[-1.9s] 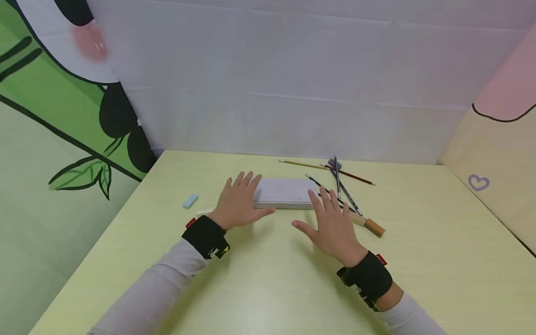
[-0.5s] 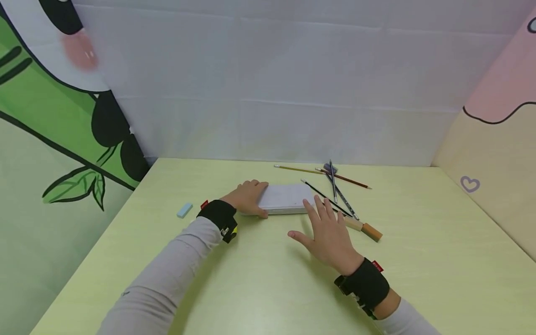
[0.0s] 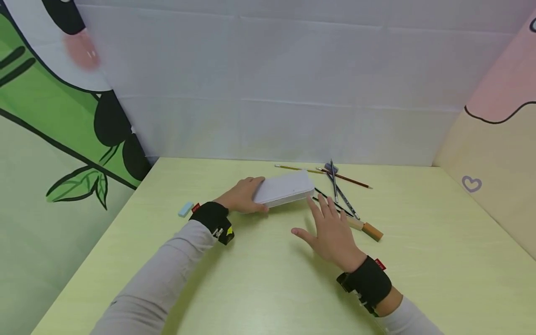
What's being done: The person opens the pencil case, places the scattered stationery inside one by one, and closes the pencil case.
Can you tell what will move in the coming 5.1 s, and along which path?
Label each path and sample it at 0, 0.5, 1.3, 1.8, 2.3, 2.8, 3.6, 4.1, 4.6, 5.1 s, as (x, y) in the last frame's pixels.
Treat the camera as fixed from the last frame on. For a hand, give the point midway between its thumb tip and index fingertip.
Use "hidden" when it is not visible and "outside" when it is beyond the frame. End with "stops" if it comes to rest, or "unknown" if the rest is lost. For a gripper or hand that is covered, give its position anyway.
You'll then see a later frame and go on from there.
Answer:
white plastic pencil case: (285, 189) (286, 185) (289, 190) (301, 188) (311, 193) (315, 203) (312, 215) (313, 212) (310, 216) (303, 209)
left hand: (259, 193) (264, 193) (273, 198) (284, 198) (292, 203) (295, 216) (296, 229) (292, 226) (280, 224) (267, 216)
right hand: (294, 214) (295, 209) (302, 189) (311, 168) (312, 170) (313, 170) (310, 179) (314, 180) (321, 179) (329, 168)

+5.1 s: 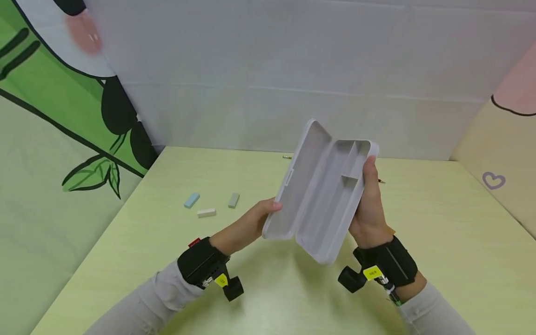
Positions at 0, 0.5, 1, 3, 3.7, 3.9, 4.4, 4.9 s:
white plastic pencil case: (321, 194) (318, 193) (318, 193) (312, 200) (323, 193) (319, 192) (311, 207) hidden
left hand: (284, 202) (274, 196) (269, 194) (260, 193) (273, 211) (265, 206) (249, 203) unknown
right hand: (346, 152) (353, 155) (356, 156) (357, 166) (370, 164) (368, 163) (363, 160) unknown

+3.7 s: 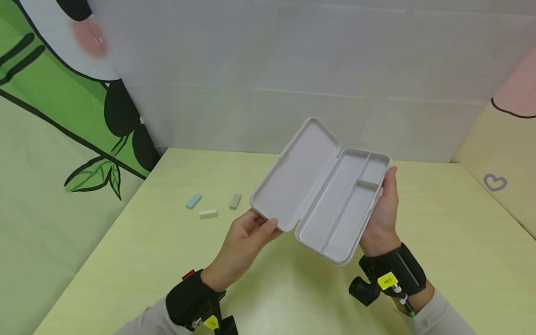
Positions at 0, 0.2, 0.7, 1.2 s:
white plastic pencil case: (322, 193) (318, 191) (309, 207) hidden
left hand: (272, 211) (264, 206) (248, 203) unknown

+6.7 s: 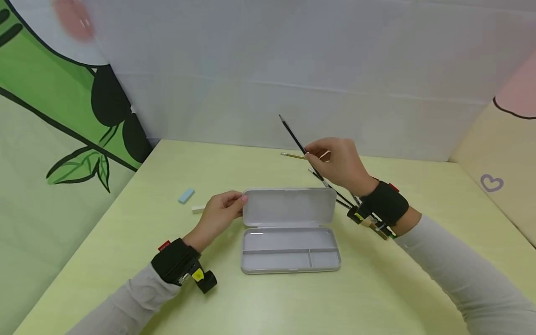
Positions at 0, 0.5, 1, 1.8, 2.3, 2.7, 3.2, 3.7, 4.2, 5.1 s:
black pencil: (303, 151) (284, 198) (288, 230) (290, 255) hidden hidden hidden hidden hidden hidden
dark blue pencil: (352, 197) (352, 197) (352, 197) (352, 197) (352, 197) (352, 197) (352, 197) (352, 197) (358, 194) (347, 165)
right hand: (298, 156) (282, 203) (286, 232) (286, 253) (287, 247) (293, 216) (320, 182) (340, 193) (354, 195) (335, 173)

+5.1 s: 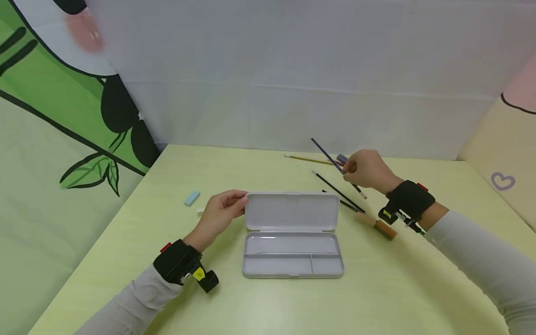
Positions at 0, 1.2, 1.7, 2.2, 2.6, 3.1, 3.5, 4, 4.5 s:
dark blue pencil: (339, 168) (298, 224) (298, 234) (293, 249) (293, 252) (292, 252) (295, 247) stops
right hand: (337, 175) (300, 231) (302, 239) (298, 251) (295, 253) (295, 251) (312, 193) (329, 189) (327, 189)

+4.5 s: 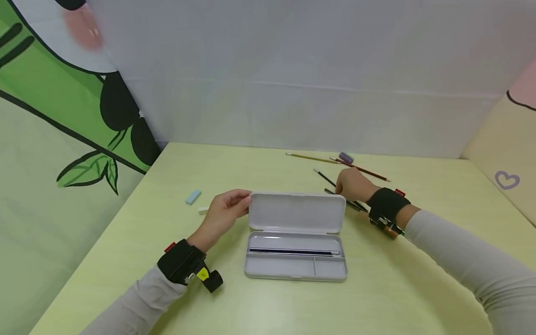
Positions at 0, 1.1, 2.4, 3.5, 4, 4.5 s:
black pencil with silver end: (347, 201) (341, 187) (304, 223) (257, 249) (259, 259) (262, 259)
right hand: (329, 195) (320, 174) (286, 207) (257, 250) (257, 256) (263, 255)

